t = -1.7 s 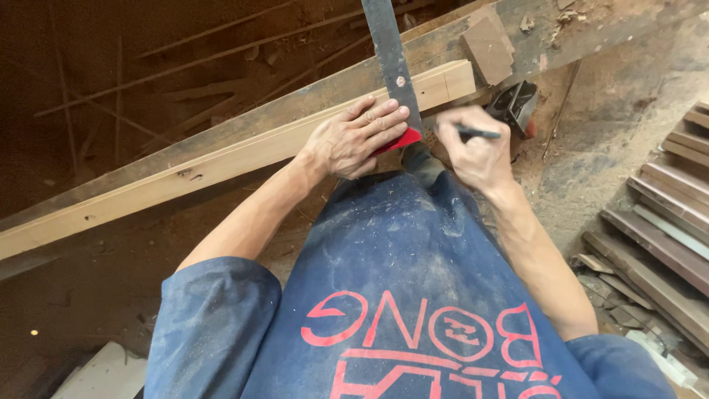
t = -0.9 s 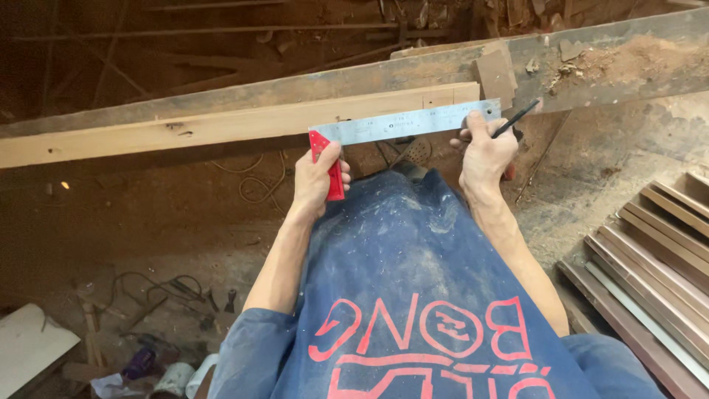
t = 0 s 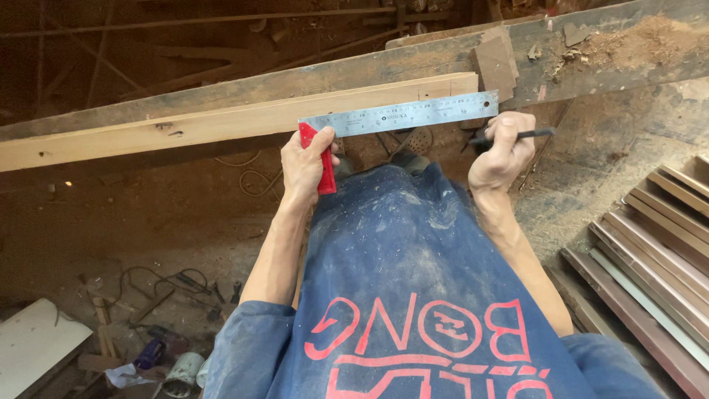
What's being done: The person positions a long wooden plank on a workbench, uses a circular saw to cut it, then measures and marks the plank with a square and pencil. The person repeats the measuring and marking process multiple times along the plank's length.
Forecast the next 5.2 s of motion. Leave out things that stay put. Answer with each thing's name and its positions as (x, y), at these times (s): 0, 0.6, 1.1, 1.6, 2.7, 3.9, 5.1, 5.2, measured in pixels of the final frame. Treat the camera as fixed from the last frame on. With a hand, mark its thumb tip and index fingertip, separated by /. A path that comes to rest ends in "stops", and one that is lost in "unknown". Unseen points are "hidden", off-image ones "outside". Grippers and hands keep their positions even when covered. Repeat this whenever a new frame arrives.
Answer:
steel try square with red handle: (377, 119) (378, 119) (376, 119) (376, 119) (407, 54) (410, 49) stops
dark pencil: (515, 135) (498, 120) (480, 92) (477, 89) (468, 115) (491, 154) (457, 138) (457, 137)
left hand: (329, 128)/(329, 135) (329, 128)/(329, 135) (328, 128)/(328, 135) (329, 129)/(329, 136) (407, 150)/(419, 114) (376, 148)/(413, 117) stops
right hand: (515, 118)/(494, 133) (465, 103)/(473, 99) (444, 98)/(444, 91) (440, 98)/(441, 92) (417, 139)/(438, 153) (467, 136)/(469, 132) (441, 118)/(445, 110) (440, 117)/(445, 107)

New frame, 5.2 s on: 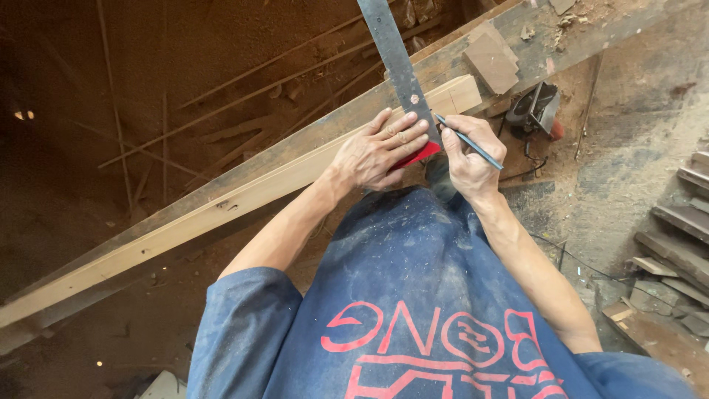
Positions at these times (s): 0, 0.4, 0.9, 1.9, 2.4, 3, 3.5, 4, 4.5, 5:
steel try square with red handle: (401, 74) (404, 76) (404, 78) (586, 44) (436, 88) (401, 82) (406, 80) stops
dark pencil: (469, 142) (463, 132) (465, 126) (609, 77) (515, 139) (463, 138) (502, 124) (487, 145) (460, 134) (464, 134)
left hand: (400, 173)/(425, 135) (402, 174)/(425, 135) (399, 170)/(426, 134) (401, 145)/(406, 111) (405, 160)/(401, 113) (398, 183)/(417, 136) (396, 174)/(422, 134) stops
right hand: (446, 129)/(448, 120) (441, 120)/(443, 111) (449, 121)/(449, 113) (576, 66)/(585, 66) (463, 154)/(485, 162) (425, 148)/(443, 157) (483, 134)/(468, 144) (468, 133)/(465, 127) (442, 124)/(443, 115) (449, 125)/(448, 119)

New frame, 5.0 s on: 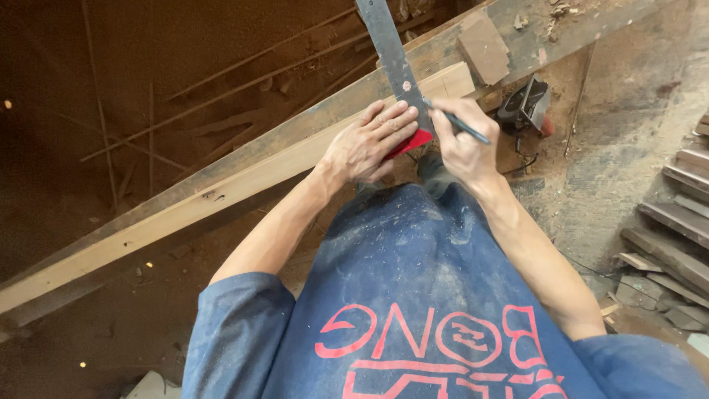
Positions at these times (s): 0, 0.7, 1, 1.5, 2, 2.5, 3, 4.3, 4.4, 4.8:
steel try square with red handle: (400, 71) (565, 44) (582, 35) (588, 20) stops
dark pencil: (456, 122) (598, 86) (601, 61) (484, 183) (454, 172) hidden hidden (373, 185) (434, 158) (469, 101)
yellow and black tape measure: hidden (422, 130) (422, 130) (422, 130) (422, 130) (427, 129) (426, 174) (299, 260) (295, 252) (320, 201)
left hand: (388, 164)/(415, 121) (412, 171)/(411, 151) (428, 183)/(426, 173) (416, 193)/(414, 176) (431, 176)/(421, 169) (414, 146)/(409, 142) (424, 165)/(417, 160) (314, 234)/(315, 231) (313, 224)/(312, 223) (336, 170)/(325, 172)
right hand: (441, 112)/(441, 106) (554, 73)/(562, 77) (566, 56)/(558, 68) (470, 181)/(469, 190) (445, 171)/(451, 174) (416, 134)/(423, 120) (425, 172)/(421, 171) (354, 216)/(362, 214) (396, 180)/(406, 178) (436, 112)/(441, 118)

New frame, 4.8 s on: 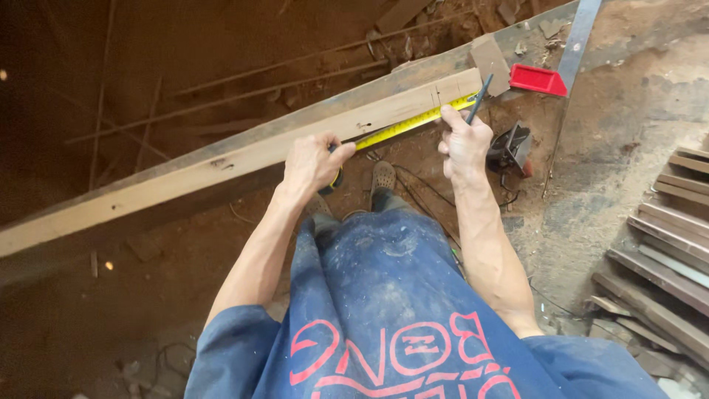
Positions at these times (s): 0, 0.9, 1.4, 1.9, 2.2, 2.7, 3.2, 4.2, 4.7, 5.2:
yellow and black tape measure: (331, 177) (326, 156) (323, 158) (323, 159) (322, 159) (323, 159) (323, 157) (326, 158) (261, 194) (252, 197)
left hand: (351, 148)/(338, 152) (372, 119)/(357, 129) (368, 119)/(352, 130) (367, 117)/(355, 130) (368, 117)/(354, 133) (369, 117)/(354, 134) (370, 117)/(354, 132) (368, 118)/(352, 133) (271, 156)/(258, 164) (261, 159)/(248, 166)

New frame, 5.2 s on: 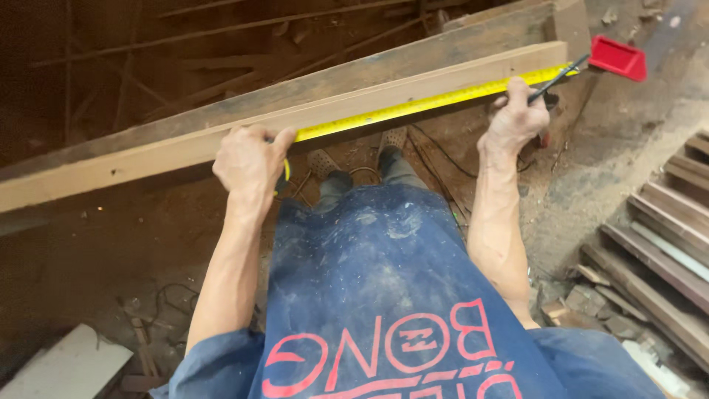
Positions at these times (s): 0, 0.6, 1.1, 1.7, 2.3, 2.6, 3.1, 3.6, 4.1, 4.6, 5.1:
dark pencil: (553, 81) (551, 79) (551, 78) (550, 82) (296, 98) (297, 92) (316, 86) (329, 86) (240, 133) (176, 165) (172, 155)
yellow and black tape measure: (277, 174) (279, 175) (278, 175) (282, 173) (249, 174) (251, 173) (169, 196) (132, 207) (125, 211) (118, 213) (102, 212)
left hand: (290, 131)/(274, 137) (294, 133)/(271, 139) (295, 133)/(270, 140) (295, 133)/(276, 139) (294, 130)/(268, 136) (295, 129)/(271, 134) (179, 164)/(163, 170) (124, 177)/(117, 179) (125, 176)/(116, 177) stops
right hand: (519, 77)/(514, 89) (518, 76)/(510, 91) (518, 76)/(510, 89) (507, 74)/(506, 96) (299, 125)/(309, 122) (306, 121)/(313, 118) (323, 120)/(326, 123) (333, 125)/(336, 121) (231, 133)/(225, 145) (152, 177)/(154, 171) (153, 168)/(156, 162)

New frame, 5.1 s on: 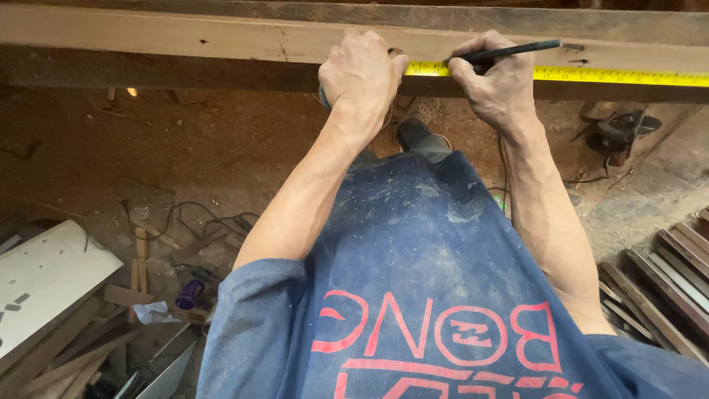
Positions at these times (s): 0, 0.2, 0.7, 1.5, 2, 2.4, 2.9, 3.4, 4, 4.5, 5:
dark pencil: (502, 52) (500, 54) (501, 55) (555, 50) (609, 96) (635, 100) outside outside outside outside outside
yellow and black tape measure: (339, 98) (338, 98) (337, 100) (361, 99) (359, 100) (360, 109) (464, 143) (636, 129) (667, 129) stops
left hand: (406, 61)/(374, 55) (406, 63)/(372, 57) (405, 65)/(372, 57) (403, 58)/(374, 61) (402, 66)/(373, 63) (407, 78)/(379, 72) (515, 125)/(484, 127) outside/(671, 88) outside/(696, 83) outside/(698, 85) outside/(690, 88)
right hand: (454, 61)/(459, 55) (453, 63)/(458, 59) (453, 63)/(458, 61) (509, 44)/(504, 50) (577, 80)/(562, 100) (579, 85)/(582, 105) outside outside outside outside outside

